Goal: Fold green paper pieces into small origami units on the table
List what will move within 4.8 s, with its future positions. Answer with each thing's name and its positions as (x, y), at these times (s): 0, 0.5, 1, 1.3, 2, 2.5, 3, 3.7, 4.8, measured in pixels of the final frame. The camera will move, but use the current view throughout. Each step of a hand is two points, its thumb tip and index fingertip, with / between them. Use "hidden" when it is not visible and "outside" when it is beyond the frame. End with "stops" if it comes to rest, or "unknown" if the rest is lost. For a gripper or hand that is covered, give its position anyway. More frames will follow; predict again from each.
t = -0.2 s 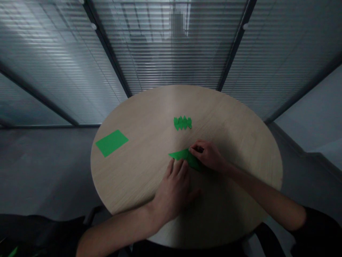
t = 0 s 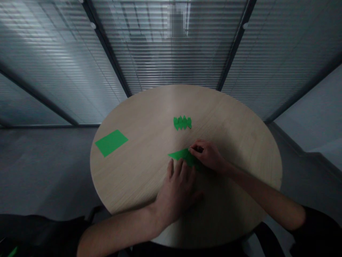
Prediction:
green paper folded into a triangle: (186, 156) (186, 157) (186, 157) (186, 156) (188, 158) (187, 154) (186, 156) (181, 146) (180, 145)
left hand: (200, 192)/(194, 169) (201, 196)/(199, 169) (192, 191)/(190, 168) (185, 179)/(180, 159) (187, 151)/(186, 155) (185, 149)/(183, 154) (184, 148)/(183, 152) (178, 139)/(175, 143) (177, 138)/(175, 142)

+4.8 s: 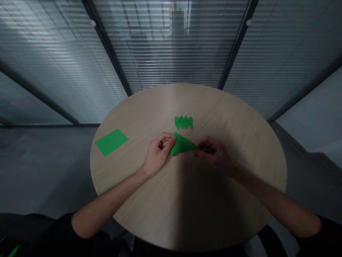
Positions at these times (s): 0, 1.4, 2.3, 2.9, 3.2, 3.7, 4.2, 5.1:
right hand: (193, 153)/(198, 149) (194, 154)/(196, 146) (196, 166)/(199, 164) (197, 159)/(202, 155) (196, 159)/(201, 155) (195, 159)/(198, 150) (195, 158)/(195, 153) (196, 155)/(197, 156)

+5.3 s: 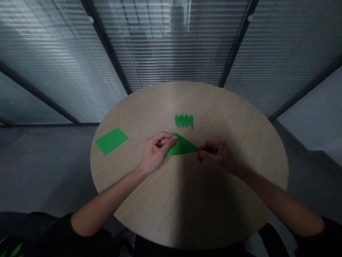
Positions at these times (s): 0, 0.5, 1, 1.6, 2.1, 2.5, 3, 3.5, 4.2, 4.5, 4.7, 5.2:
left hand: (180, 139)/(176, 143) (179, 139)/(176, 143) (181, 143)/(180, 145) (183, 143)/(181, 147) (183, 142)/(181, 146) (181, 140)/(178, 145) (180, 140)/(176, 144) (181, 139)/(177, 144) (181, 140)/(178, 143) (181, 139)/(178, 143) (181, 141)/(179, 143) (184, 149)/(180, 152)
right hand: (196, 154)/(197, 154) (195, 155)/(195, 154) (192, 158)/(195, 159) (191, 158)/(192, 160) (191, 156)/(195, 160) (191, 158)/(195, 159) (191, 156)/(197, 159) (191, 155)/(197, 157) (192, 155)/(198, 158) (193, 154)/(198, 158) (194, 152)/(198, 156) (195, 149)/(198, 153)

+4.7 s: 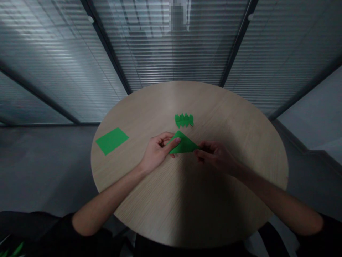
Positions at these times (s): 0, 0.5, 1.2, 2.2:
left hand: (181, 141)/(179, 143) (184, 149)/(180, 152) (185, 149)/(181, 151) (182, 147)/(181, 145)
right hand: (194, 152)/(198, 156) (195, 149)/(198, 153) (195, 144)/(193, 149) (197, 141)/(195, 150)

